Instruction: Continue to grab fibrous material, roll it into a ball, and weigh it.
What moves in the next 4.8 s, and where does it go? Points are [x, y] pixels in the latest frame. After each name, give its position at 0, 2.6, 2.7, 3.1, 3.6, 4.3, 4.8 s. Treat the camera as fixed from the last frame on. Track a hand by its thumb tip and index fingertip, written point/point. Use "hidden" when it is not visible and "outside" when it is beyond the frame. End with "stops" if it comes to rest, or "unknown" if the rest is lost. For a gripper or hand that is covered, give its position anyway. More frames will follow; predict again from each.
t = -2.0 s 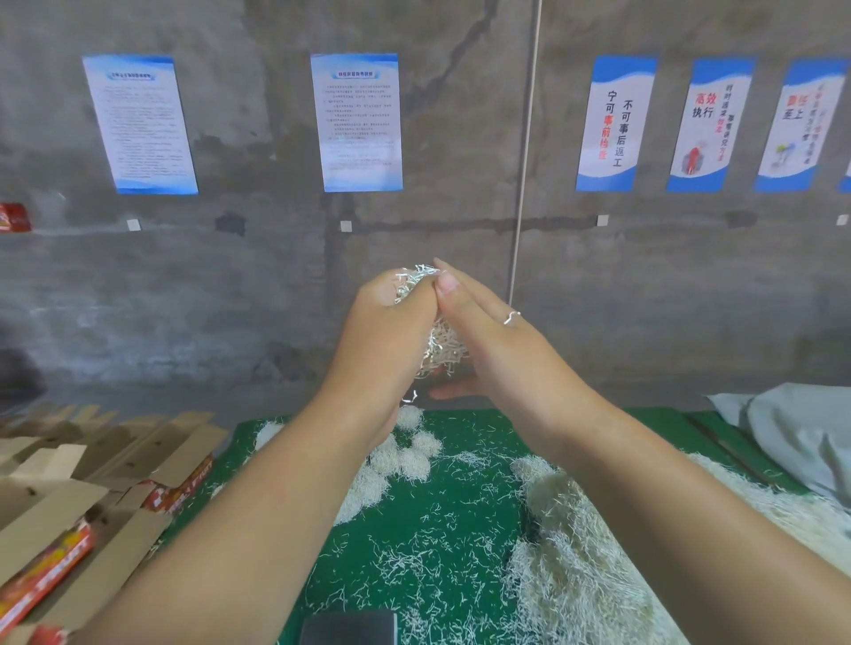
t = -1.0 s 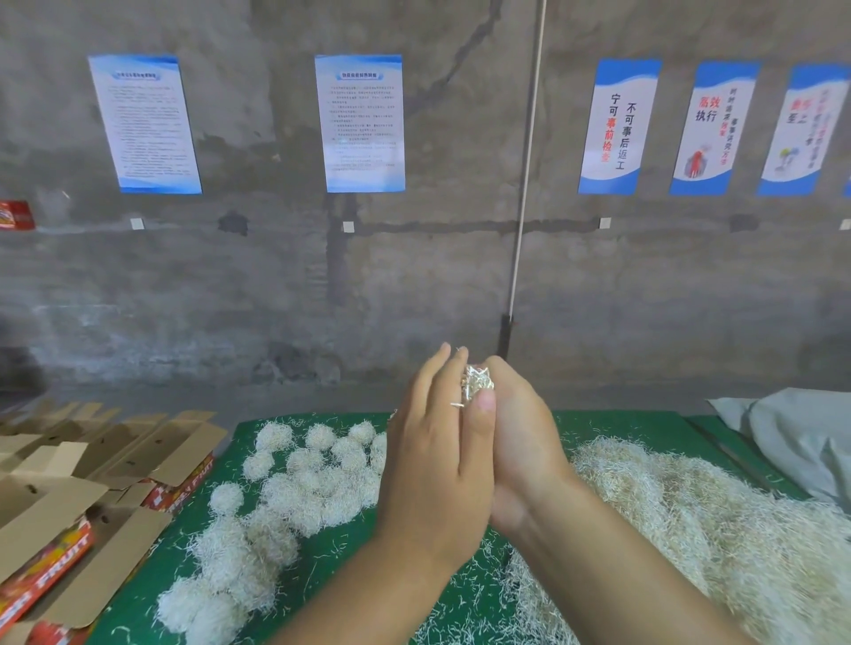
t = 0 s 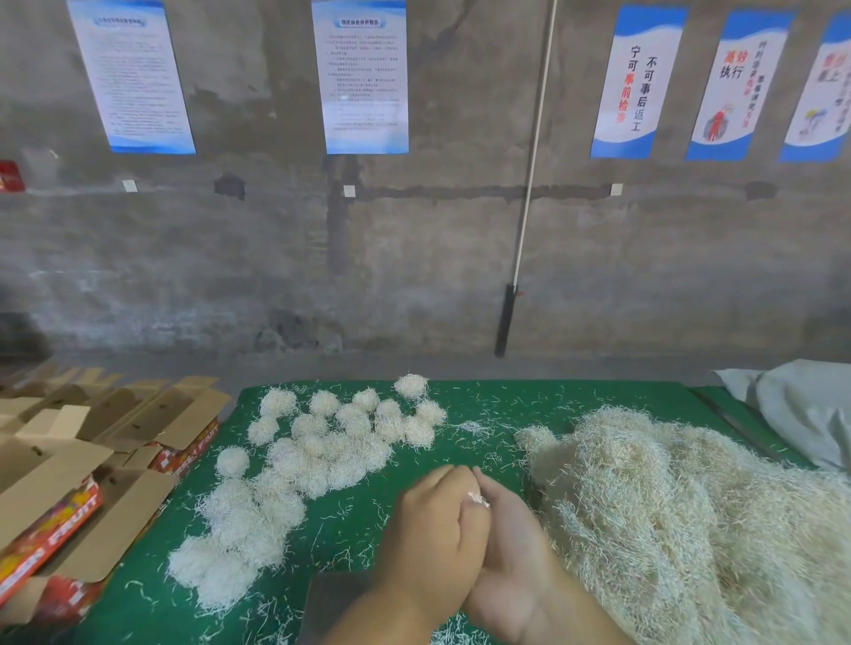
ball of white fibrous strands: [475, 503] [348, 617] stops
right hand: [465, 472]/[436, 499] outside unknown

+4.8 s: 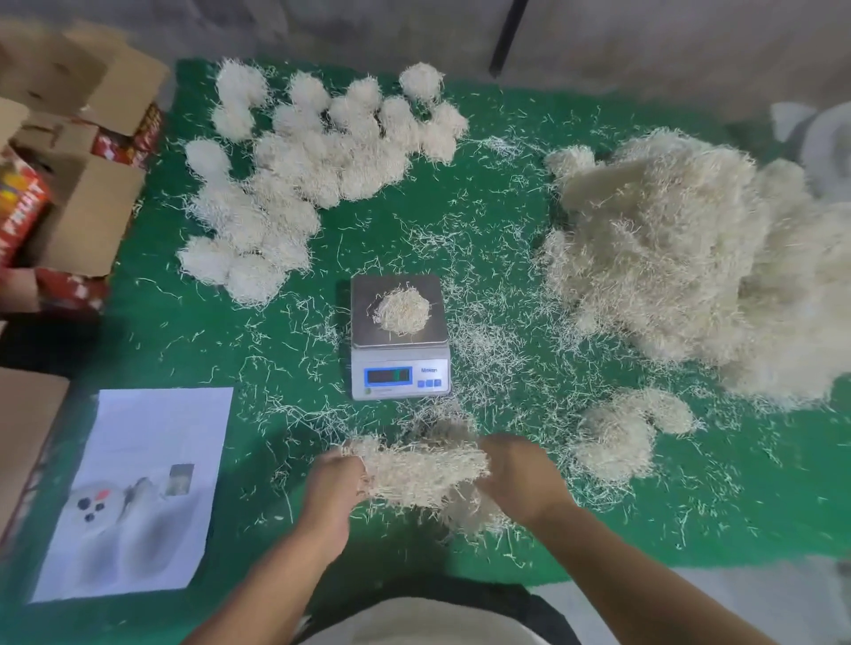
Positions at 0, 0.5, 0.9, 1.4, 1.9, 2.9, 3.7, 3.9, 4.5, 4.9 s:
clump of white fibrous strands: [419, 473] [477, 442] [471, 449] [408, 453] [378, 453] [339, 454] [443, 449] [417, 455] [398, 451] [405, 452]
left hand: [355, 479]/[348, 459] [464, 466]/[438, 417] [437, 449]/[413, 398] [363, 461]/[342, 412] [346, 454]/[329, 408] [327, 446]/[310, 400] [423, 406]/[424, 414] [411, 401]/[454, 441] [396, 397]/[414, 389] [413, 424]/[418, 403]
right hand: [483, 476]/[476, 453] [517, 465]/[520, 444] [509, 463]/[519, 430] [666, 372]/[670, 386] [492, 453]/[494, 386] [422, 423]/[419, 404] [459, 426]/[460, 421] [415, 411]/[426, 447] [433, 410]/[420, 418] [417, 422]/[374, 413]

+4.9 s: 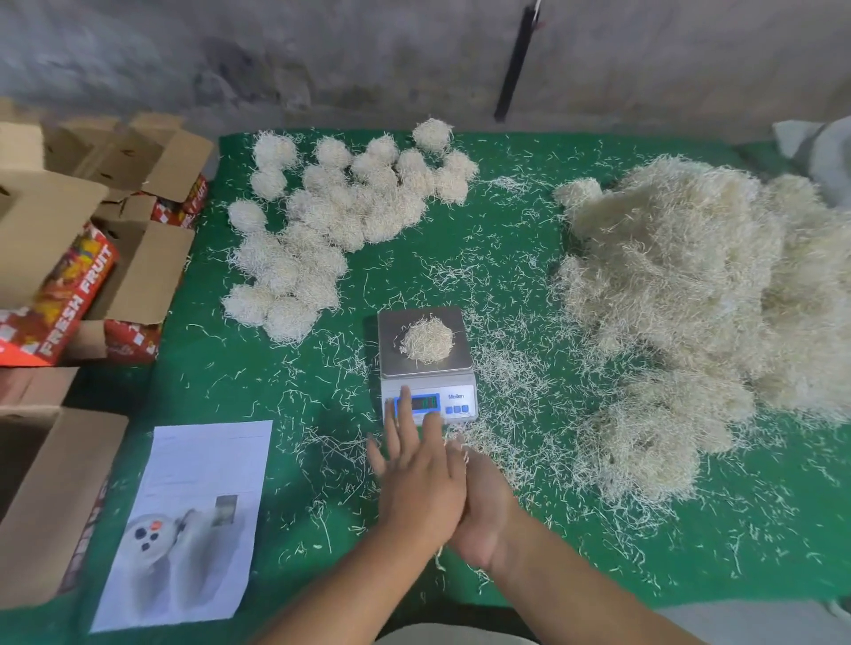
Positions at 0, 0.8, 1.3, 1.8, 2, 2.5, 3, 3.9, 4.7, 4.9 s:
clump of white fibrous strands: [437, 474] [450, 478] [396, 376] hidden hidden hidden hidden [408, 306] [505, 356] [508, 379]
left hand: [444, 445]/[447, 426] [466, 441]/[481, 459] [417, 363]/[409, 359] [439, 341]/[452, 308] [452, 362]/[445, 311] [442, 343]/[441, 314] [453, 335]/[447, 285] [423, 312]/[391, 288] [501, 346]/[492, 366] [486, 365]/[481, 367]
right hand: [447, 443]/[406, 437] [461, 472]/[445, 443] [463, 454]/[467, 440] [526, 460]/[527, 453] [529, 465]/[529, 454] [535, 491]/[537, 471] [548, 513]/[549, 493] [575, 541]/[577, 519] [491, 371]/[511, 387] [508, 390]/[532, 417]

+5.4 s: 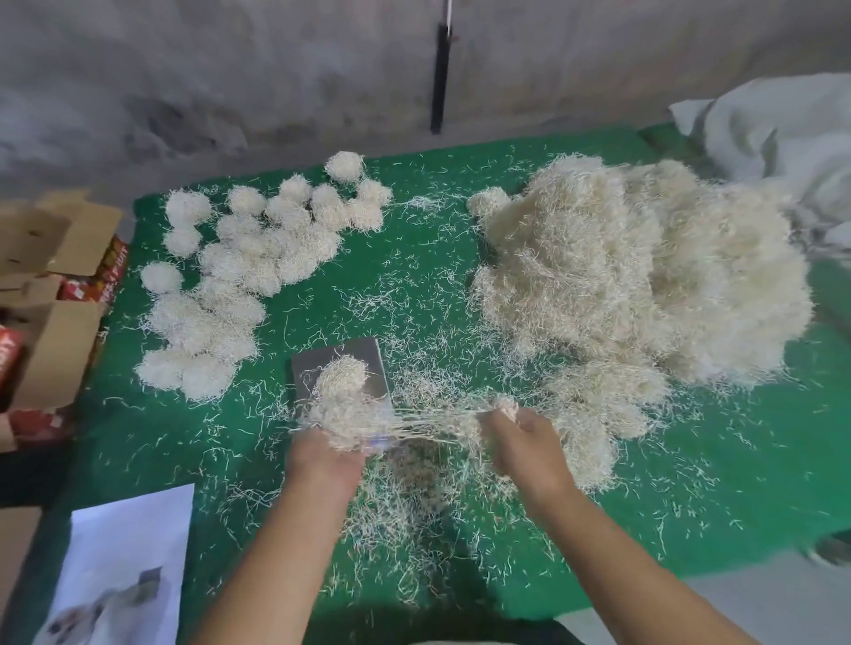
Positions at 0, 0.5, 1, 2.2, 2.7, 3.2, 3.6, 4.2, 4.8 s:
clump of white fibrous strands: [352, 420] [379, 432] [468, 449] hidden hidden [315, 354] [315, 354] [315, 354] hidden
left hand: [345, 429]/[345, 427] [416, 427]/[405, 415] [484, 444]/[484, 428] [372, 390]/[355, 352] [359, 387]/[350, 342] [265, 403]/[267, 395] [263, 399]/[260, 394] [300, 315]/[281, 314] [351, 399]/[335, 344]
right hand: [480, 414]/[492, 409] [588, 393]/[617, 364] [504, 410]/[468, 429] [427, 441]/[429, 431] [431, 435]/[427, 433] [434, 428]/[429, 432] [449, 431]/[442, 436] [480, 457]/[476, 455] [463, 439]/[458, 441]

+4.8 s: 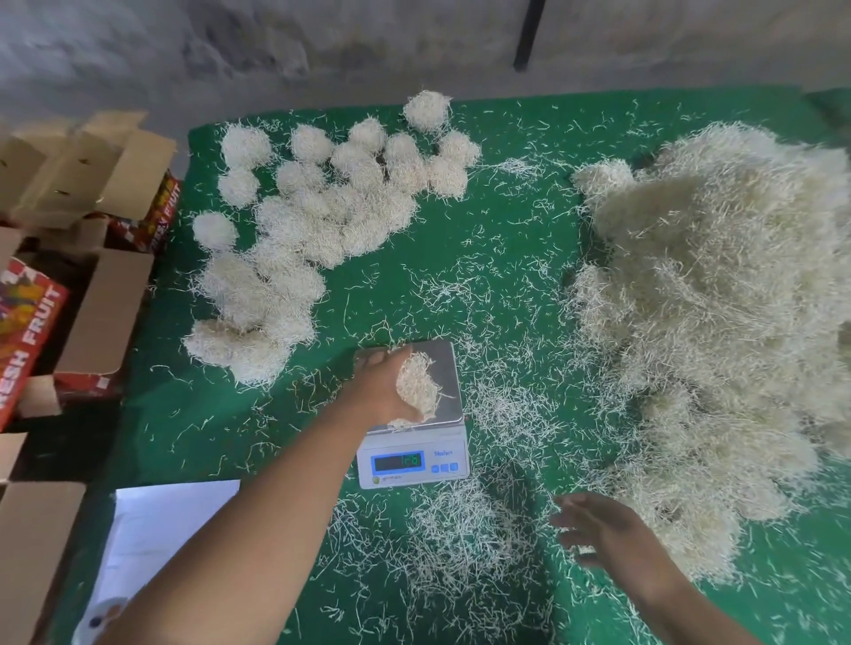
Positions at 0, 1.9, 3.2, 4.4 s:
ball of white fibrous strands: [415, 386] [717, 541] [671, 515] [505, 456]
left hand: [421, 420]/[407, 345] [739, 528]/[687, 491] [744, 523]/[541, 414] [519, 443]/[443, 429]
right hand: [564, 509]/[556, 506] [801, 492]/[803, 517] [737, 527]/[719, 512] [750, 488]/[769, 414]

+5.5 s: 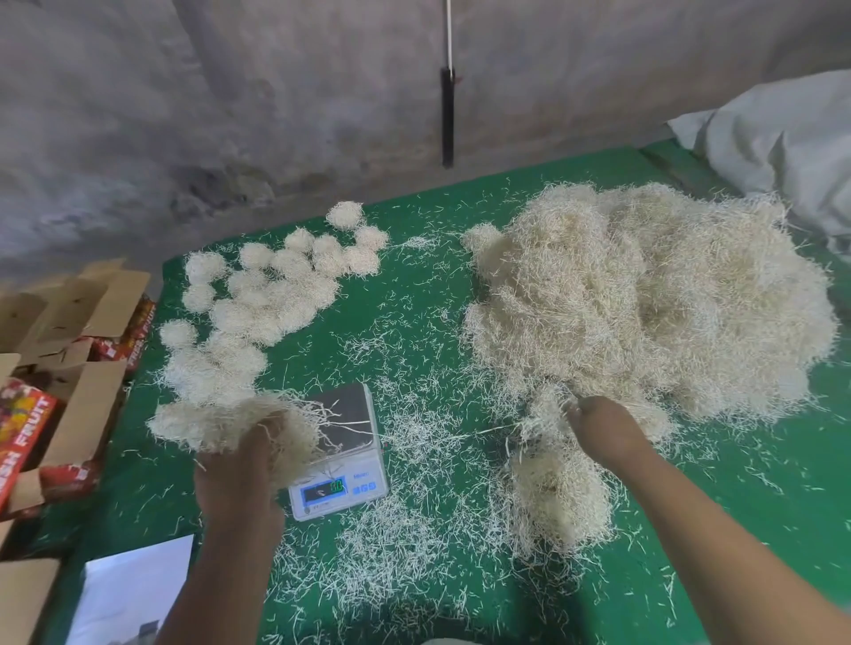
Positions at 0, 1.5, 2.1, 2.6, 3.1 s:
ball of white fibrous strands: [273, 436] [226, 452] [352, 447] [328, 456] [284, 475]
left hand: [270, 422]/[250, 431] [199, 439]/[201, 457] [365, 450]/[348, 413] [318, 465]/[377, 464] [276, 445]/[289, 436]
right hand: [571, 404]/[581, 434] [558, 404]/[584, 405] [364, 389]/[343, 417] [300, 377]/[311, 413] [280, 454]/[287, 423]

